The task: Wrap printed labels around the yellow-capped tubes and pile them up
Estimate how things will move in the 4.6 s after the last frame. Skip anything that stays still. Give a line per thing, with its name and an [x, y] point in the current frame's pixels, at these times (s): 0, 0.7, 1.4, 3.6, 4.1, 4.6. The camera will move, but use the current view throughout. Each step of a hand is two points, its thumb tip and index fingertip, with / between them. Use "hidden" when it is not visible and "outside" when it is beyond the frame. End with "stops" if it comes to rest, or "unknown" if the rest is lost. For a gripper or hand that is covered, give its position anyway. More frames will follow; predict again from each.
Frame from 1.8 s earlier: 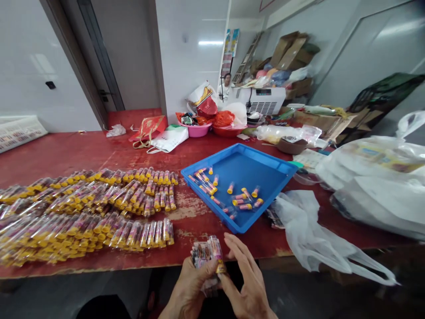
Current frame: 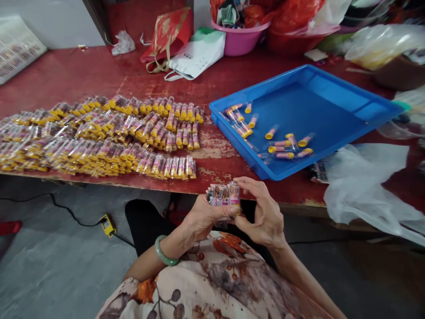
stack of printed labels: [218, 195] [204, 187] [191, 182] [195, 171] [211, 169] [228, 167]
yellow-capped tube: [234, 197] [219, 188] [208, 180] hidden hidden hidden
yellow-capped tube: hidden hidden hidden [259, 141] [248, 168] [273, 173]
left hand: [240, 208]/[234, 199] [222, 194]/[222, 189] [206, 182]/[206, 181] [203, 164]/[197, 162] unknown
right hand: [241, 211]/[240, 185] [229, 198]/[219, 182] [205, 173]/[208, 162] [257, 143]/[257, 141] [232, 173]/[241, 167] [267, 186]/[263, 174]

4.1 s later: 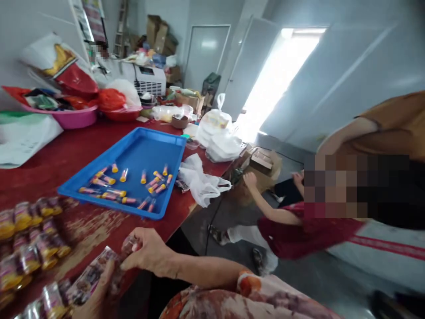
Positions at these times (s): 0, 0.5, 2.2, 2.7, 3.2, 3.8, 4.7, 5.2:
stack of printed labels: [80, 299] [104, 271] hidden hidden hidden outside outside outside
yellow-capped tube: [130, 245] [147, 237] hidden hidden [126, 290] outside outside outside
right hand: [113, 273]/[125, 249] [148, 255]/[140, 245] [149, 281]/[151, 263] [145, 284]/[145, 268] [138, 306]/[131, 314] [112, 315]/outside outside outside

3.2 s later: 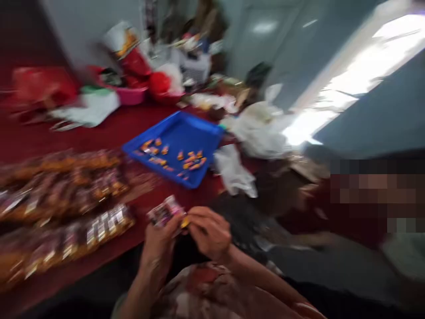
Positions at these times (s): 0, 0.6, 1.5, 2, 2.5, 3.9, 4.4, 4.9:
stack of printed labels: hidden [135, 234] [114, 257] [113, 257] [108, 265] [98, 284] [79, 305] [83, 287]
yellow-capped tube: [179, 214] [155, 223] [133, 240] [131, 241] [128, 249] [110, 190] hidden hidden
yellow-capped tube: [160, 158] [160, 158] [160, 158] [160, 158] [160, 158] [160, 158] [161, 176] [161, 197]
right hand: [187, 225]/[182, 228] [168, 225]/[164, 225] [149, 240]/[144, 244] [141, 258]/[124, 224] [139, 257]/[117, 234] [103, 188]/[103, 180] unknown

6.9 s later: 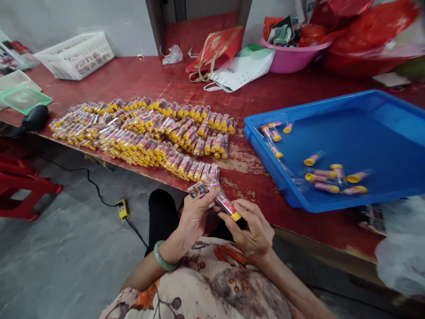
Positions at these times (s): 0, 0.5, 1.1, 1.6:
stack of printed labels: [199, 190] [212, 197] [212, 197] [216, 201]
left hand: [217, 190]/[214, 187] [230, 202]/[227, 199] [232, 204]/[229, 200] [239, 210]/[235, 204]
right hand: [224, 215]/[233, 203] [226, 207]/[239, 191] [241, 212]/[238, 205] [244, 215]/[240, 210]

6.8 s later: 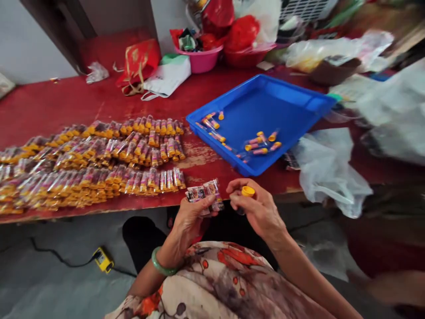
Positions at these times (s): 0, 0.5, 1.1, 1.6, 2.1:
stack of printed labels: [203, 194] [182, 196] [164, 205] [158, 211] [166, 212]
yellow-capped tube: [245, 197] [220, 198] [199, 204] [179, 206] [180, 203]
left hand: [217, 195]/[214, 193] [189, 191]/[188, 192] [173, 198]/[175, 197] [169, 203]/[172, 203] [180, 208]/[183, 206]
right hand: [234, 196]/[233, 186] [221, 198]/[217, 188] [198, 209]/[200, 200] [186, 219]/[182, 205] [193, 209]/[187, 208]

